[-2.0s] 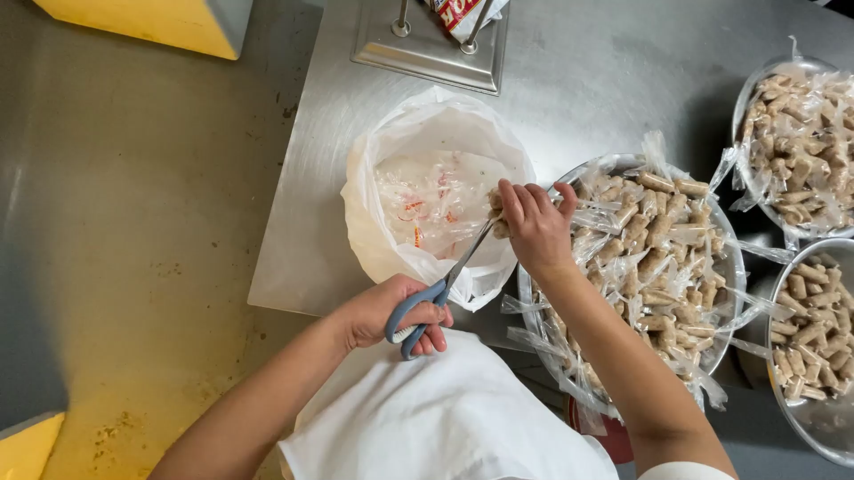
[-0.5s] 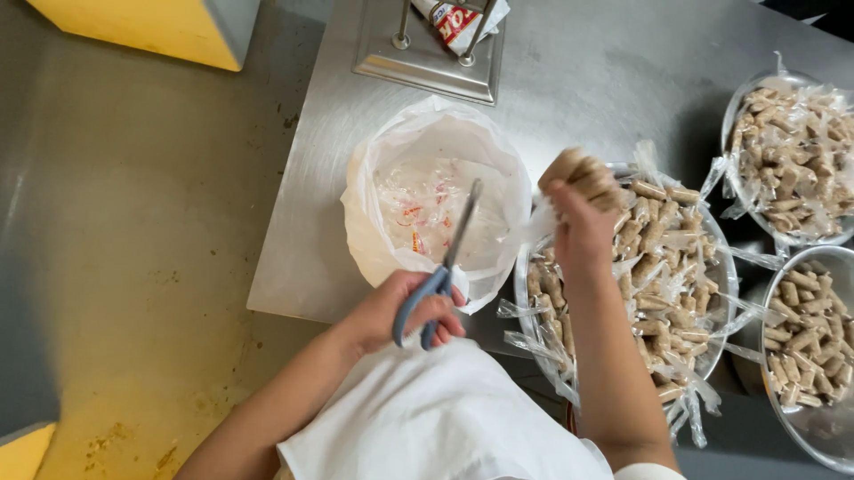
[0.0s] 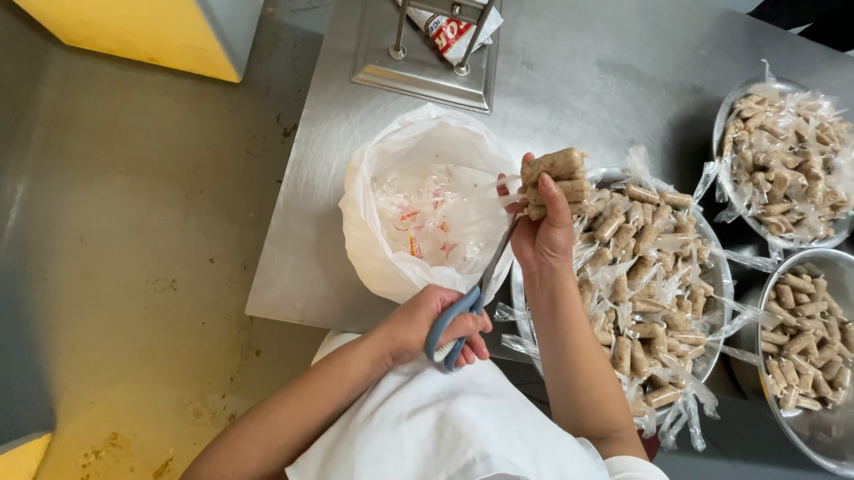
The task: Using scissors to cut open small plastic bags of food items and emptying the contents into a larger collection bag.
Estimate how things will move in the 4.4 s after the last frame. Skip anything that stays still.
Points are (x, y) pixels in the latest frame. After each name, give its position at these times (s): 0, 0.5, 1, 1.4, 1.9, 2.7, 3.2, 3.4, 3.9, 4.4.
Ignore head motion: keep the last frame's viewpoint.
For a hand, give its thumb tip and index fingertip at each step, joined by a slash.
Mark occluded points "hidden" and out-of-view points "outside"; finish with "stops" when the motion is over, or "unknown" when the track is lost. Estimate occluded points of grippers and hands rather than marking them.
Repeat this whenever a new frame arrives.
blue-handled scissors: (478, 293) (464, 277) (461, 278) (457, 283) (446, 282) (428, 263) (468, 269) (484, 279) (520, 285) (533, 302)
bunch of plastic-wrapped tan rolls: (554, 183) (535, 189) (530, 194) (531, 198) (524, 209) outside hidden hidden hidden hidden
bunch of plastic-wrapped tan rolls: hidden hidden hidden hidden hidden hidden (735, 327) (677, 339) (767, 353) (661, 350)
left hand: (487, 321)/(485, 328) (475, 299)/(473, 311) (471, 300)/(469, 311) (466, 308)/(465, 317) (456, 304)/(459, 314) (433, 286)/(438, 298) (476, 291)/(476, 301) (491, 299)/(491, 308) (528, 307)/(527, 315) (542, 324)/(539, 328)
right hand: (542, 177)/(544, 166) (531, 181)/(528, 171) (531, 183)/(525, 181) (534, 187)/(526, 187) (517, 198)/(518, 195) outside (726, 326)/(732, 340) (670, 327)/(683, 345) (743, 350)/(742, 342) (659, 368)/(658, 364)

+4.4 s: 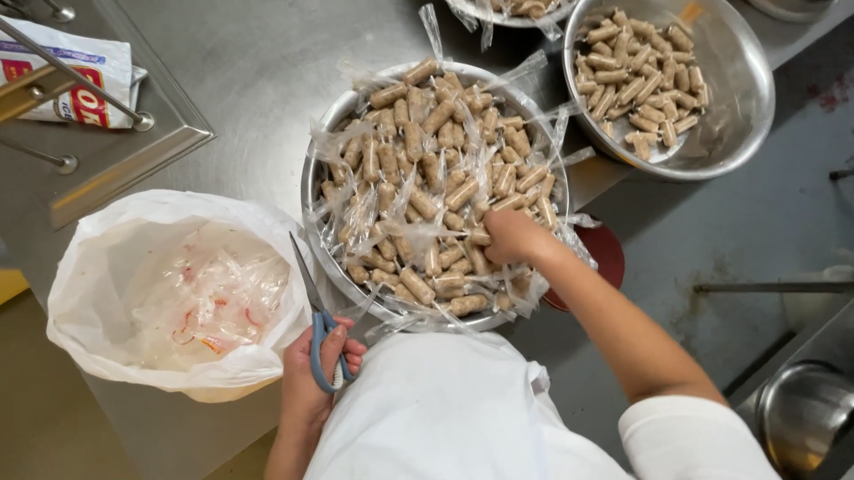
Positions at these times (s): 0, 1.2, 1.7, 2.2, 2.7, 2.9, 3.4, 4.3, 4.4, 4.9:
blue-handled scissors: (320, 313) (316, 305) (317, 322) (215, 352) (215, 386) (205, 396) (218, 388) (205, 392) stops
bunch of plastic-wrapped tan rolls: (486, 233) (523, 193) (536, 181) (310, 226) (215, 282) (225, 282) (216, 288) (227, 285) (226, 286) (243, 303)
left hand: (343, 326)/(352, 325) (341, 316)/(348, 315) (338, 334)/(338, 313) (240, 388)/(236, 357) (237, 427)/(230, 420) (226, 441)/(225, 430) (233, 429)/(236, 421) (223, 431)/(230, 419) stops
right hand: (496, 251)/(493, 247) (501, 214)/(511, 201) (516, 177)/(530, 160) (296, 267)/(287, 221) (230, 319)/(195, 276) (236, 317)/(203, 280) (228, 322)/(190, 289) (244, 303)/(217, 279) (243, 306)/(216, 281) (263, 314)/(242, 299)

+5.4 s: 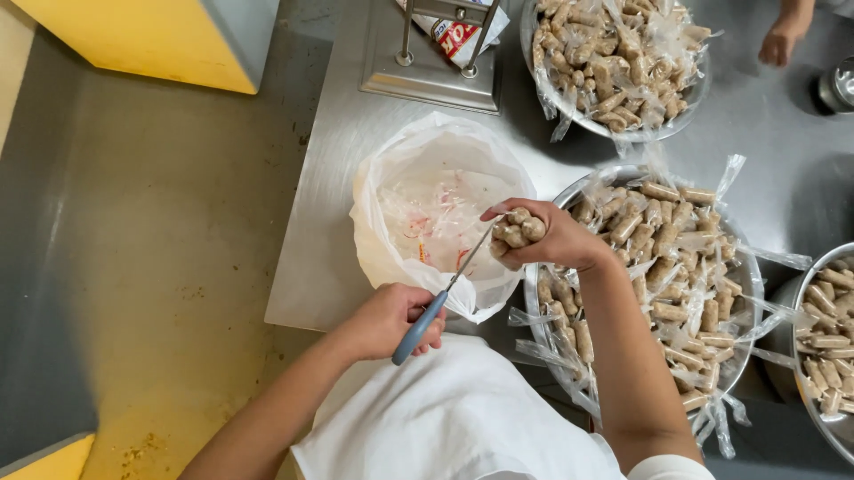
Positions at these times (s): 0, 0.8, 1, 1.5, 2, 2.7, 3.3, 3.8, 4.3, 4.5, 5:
blue-handled scissors: (444, 293) (430, 284) (424, 274) (480, 295) (478, 297) (469, 284) (462, 284) (468, 287) (510, 305) (492, 299) (455, 289)
bunch of plastic-wrapped tan rolls: (516, 231) (494, 239) (511, 217) (523, 190) (525, 195) (523, 203) (526, 215) (537, 233) (592, 229) (572, 224) (700, 274)
left hand: (442, 335)/(441, 328) (439, 310)/(433, 317) (433, 303)/(435, 308) (495, 317)/(496, 333) (490, 327)/(491, 339) (481, 304)/(481, 319) (474, 307)/(478, 317) (477, 306)/(479, 318) (509, 335)/(513, 347) (496, 327)/(502, 340) (466, 308)/(469, 318)
right hand: (504, 262)/(487, 221) (489, 272)/(482, 245) (488, 230)/(505, 222) (530, 176)/(523, 178) (526, 185)/(528, 185) (531, 190)/(528, 204) (524, 202)/(536, 204) (550, 223)/(547, 229) (591, 219)/(590, 222) (567, 215)/(586, 209) (732, 270)/(724, 275)

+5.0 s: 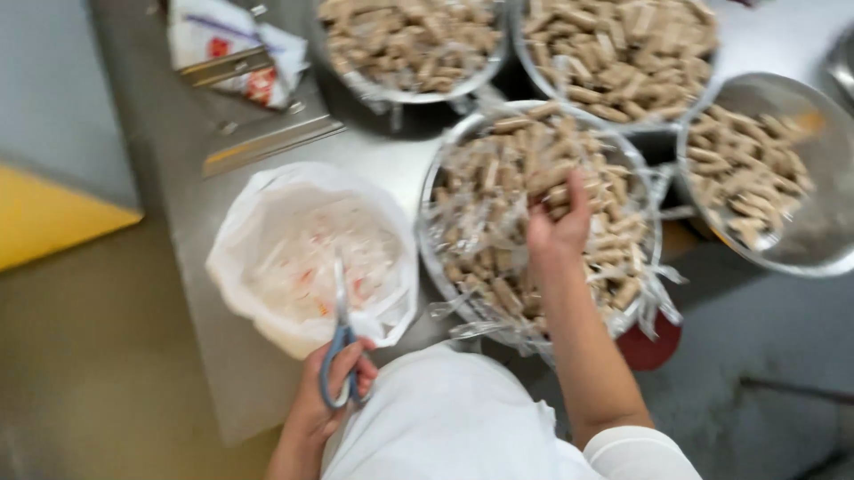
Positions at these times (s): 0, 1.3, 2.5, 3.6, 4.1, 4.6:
blue-handled scissors: (342, 331) (414, 262) (281, 205) (325, 280) (346, 282) (372, 283)
bucket lined with white plastic bag: (312, 259) (312, 259) (328, 277) (324, 269) stops
bunch of plastic-wrapped tan rolls: hidden hidden hidden (545, 216) (552, 203) (584, 264)
left hand: (359, 343)/(372, 348) (434, 277)/(435, 282) (287, 242)/(270, 208) (342, 304)/(331, 272) (354, 309)/(346, 276) (371, 310)/(373, 275)
right hand: (574, 174)/(573, 180) (710, 216)/(705, 215) (389, 361)/(381, 357) (534, 249)/(532, 213) (547, 227)/(554, 196) (570, 284)/(577, 256)

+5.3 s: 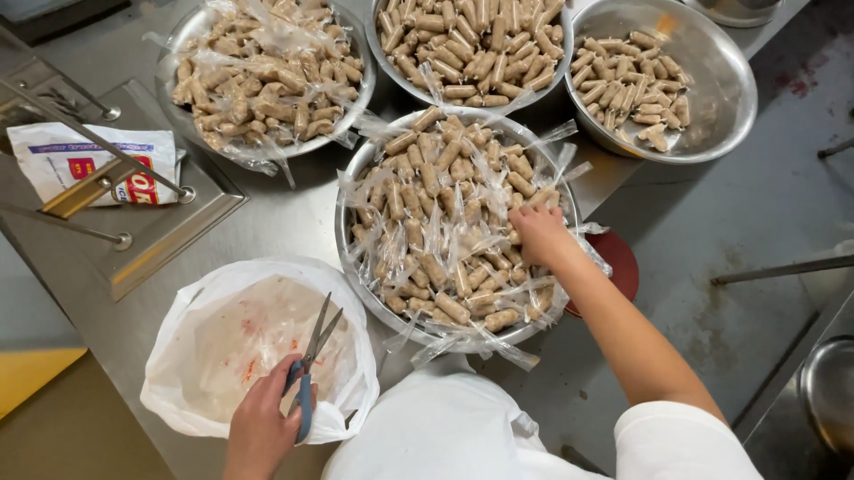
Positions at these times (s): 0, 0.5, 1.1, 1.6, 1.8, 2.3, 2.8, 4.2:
blue-handled scissors: (306, 365) (304, 375) (241, 408) (309, 413) (299, 423) (296, 429) (295, 432) (278, 447)
bunch of plastic-wrapped tan rolls: (522, 224) (589, 151) (519, 173) (315, 287) (290, 323) (295, 340) (291, 351) (254, 281)
left hand: (311, 393)/(299, 358) (313, 402)/(299, 366) (279, 413)/(251, 397) (329, 445)/(317, 430) (321, 455)/(311, 445) (319, 462)/(314, 459) (316, 465)/(315, 467) (300, 467)/(320, 464)
right hand: (533, 250)/(514, 226) (578, 180)/(579, 155) (517, 187)/(529, 168) (324, 322)/(303, 286) (302, 358)/(281, 324) (311, 370)/(289, 344) (309, 372)/(288, 351) (241, 281)/(230, 263)

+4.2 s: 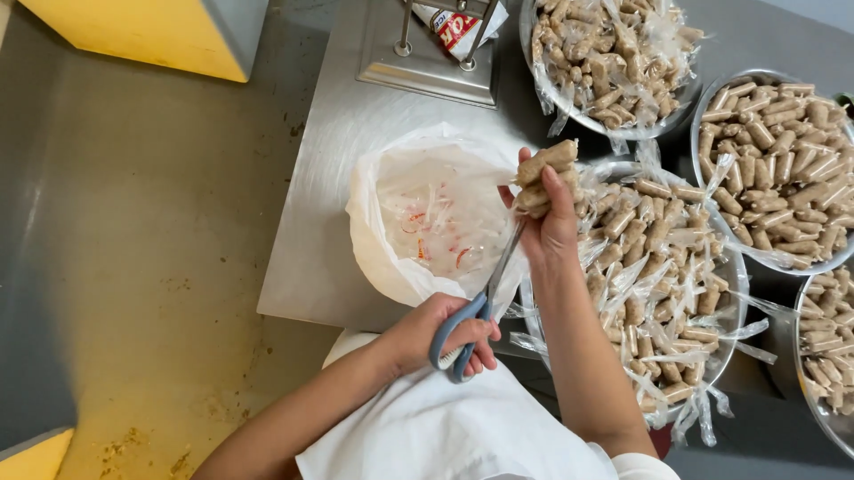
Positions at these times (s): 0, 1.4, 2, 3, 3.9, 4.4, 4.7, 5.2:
blue-handled scissors: (484, 299) (474, 296) (461, 283) (458, 268) (511, 291) (518, 283) (534, 274) (525, 272)
bunch of plastic-wrapped tan rolls: (546, 179) (537, 197) (521, 212) outside hidden hidden hidden hidden
bunch of plastic-wrapped tan rolls: hidden hidden hidden hidden (713, 287) (723, 368) (699, 356) (684, 346)
left hand: (495, 328)/(495, 340) (482, 325)/(485, 339) (470, 305)/(471, 317) (466, 291)/(468, 300) (519, 310)/(518, 318) (527, 303)/(525, 311) (544, 295)/(541, 303) (536, 292)/(534, 299)
right hand: (547, 171)/(540, 151) (540, 180)/(539, 188) (524, 198)/(522, 206) outside (694, 295)/(719, 292) (718, 391)/(714, 363) (699, 392)/(697, 369) (691, 370)/(683, 351)

